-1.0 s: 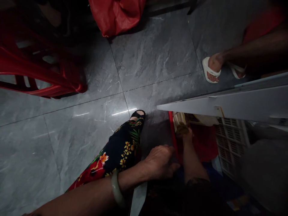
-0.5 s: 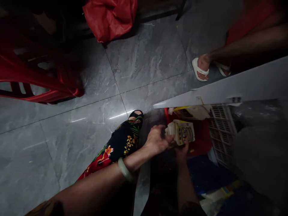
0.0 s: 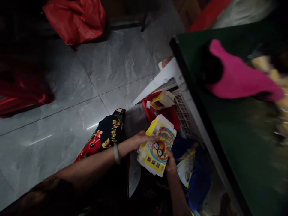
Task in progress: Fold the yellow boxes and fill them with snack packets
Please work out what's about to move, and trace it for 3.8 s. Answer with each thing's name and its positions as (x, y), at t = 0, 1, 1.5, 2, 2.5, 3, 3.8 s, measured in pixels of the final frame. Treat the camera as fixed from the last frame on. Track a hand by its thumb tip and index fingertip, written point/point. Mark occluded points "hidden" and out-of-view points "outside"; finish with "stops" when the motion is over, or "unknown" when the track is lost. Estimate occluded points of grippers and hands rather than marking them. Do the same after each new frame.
stack of flat yellow boxes: (158, 146) hidden outside outside outside hidden outside
right hand: (165, 150)/(162, 144) outside unknown

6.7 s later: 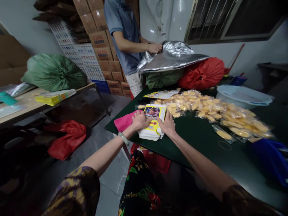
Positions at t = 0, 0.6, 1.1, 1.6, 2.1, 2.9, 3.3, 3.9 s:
yellow cartoon box: (153, 114) (152, 117) (154, 113) (193, 163) (215, 139) (203, 139) stops
left hand: (153, 120)/(146, 114) (158, 127)/(152, 116) (155, 125)/(138, 106) (205, 191)/(198, 168) (210, 157)/(206, 146) (203, 146)/(185, 119) (199, 142)/(195, 124) (199, 128)/(192, 119)
right hand: (158, 118)/(168, 110) (147, 108)/(151, 103) (151, 101)/(156, 103) (198, 181)/(219, 197) (217, 153)/(213, 154) (220, 141)/(221, 134) (216, 140)/(217, 136) (223, 138)/(226, 129)

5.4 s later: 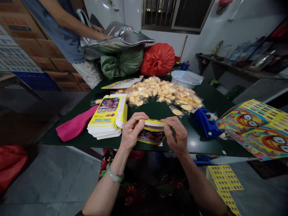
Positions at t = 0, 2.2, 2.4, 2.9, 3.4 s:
yellow cartoon box: (152, 132) (157, 129) (158, 129) (158, 130) (159, 133)
left hand: (145, 123)/(148, 121) (154, 126)/(154, 124) (155, 127)/(155, 124) (155, 126)/(154, 123) (159, 129)/(155, 127)
right hand: (167, 125)/(160, 123) (217, 122)/(223, 123) (223, 125)/(225, 125) (209, 132)/(212, 136) (173, 137)/(183, 112)

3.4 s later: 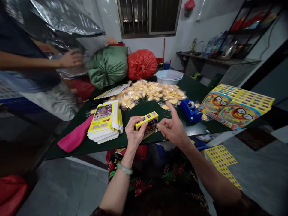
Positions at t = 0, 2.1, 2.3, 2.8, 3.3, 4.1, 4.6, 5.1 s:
yellow cartoon box: (148, 125) (148, 129) (147, 126) (146, 126) (150, 137) (133, 121) (141, 115) (148, 119)
handful of snack packets: hidden hidden hidden hidden hidden (171, 95) (165, 89) (149, 96)
left hand: (147, 122)/(144, 121) (147, 128)/(150, 119) (147, 128)/(150, 119) (145, 125)/(147, 115) (138, 121)/(137, 120) (125, 116)/(120, 109) (134, 107)/(129, 102) (143, 106)/(142, 100)

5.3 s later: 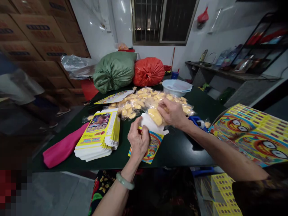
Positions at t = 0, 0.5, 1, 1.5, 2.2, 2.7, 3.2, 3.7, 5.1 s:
yellow cartoon box: (150, 143) (150, 145) (152, 138) (147, 136) (144, 140) (142, 140) (141, 141) (142, 140) (146, 136)
handful of snack packets: (156, 115) (156, 120) (156, 119) (146, 124) (141, 127) (140, 131) (140, 134) (139, 130) (144, 134)
left hand: (144, 126)/(142, 117) (142, 126)/(145, 118) (145, 127)/(143, 116) (139, 127)/(132, 118) (136, 131)/(128, 124) (136, 137)/(130, 123) (134, 144)/(135, 127) (137, 133)/(135, 126) (133, 125)/(134, 125)
right hand: (159, 107)/(159, 108) (161, 104)/(160, 104) (159, 124)/(157, 113) (154, 126)/(150, 126) (145, 129)/(142, 126) (142, 130)/(142, 132) (143, 133)/(142, 135) (144, 132)/(141, 132) (166, 117)/(169, 119)

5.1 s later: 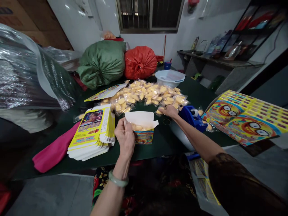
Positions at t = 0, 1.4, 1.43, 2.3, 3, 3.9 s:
yellow cartoon box: (142, 130) (139, 133) (139, 133) (139, 134) (136, 133) (135, 139)
single snack packet: (160, 112) (166, 112) stops
left hand: (128, 119)/(129, 120) (126, 128)/(134, 126) (125, 127)/(133, 126) (127, 130)/(127, 128) (131, 130)/(129, 126) (131, 130)/(130, 132)
right hand: (161, 108)/(164, 110) (140, 125)/(134, 132) (140, 125)/(134, 132) (151, 124)/(149, 121) (144, 132)/(145, 124) (146, 130)/(143, 130)

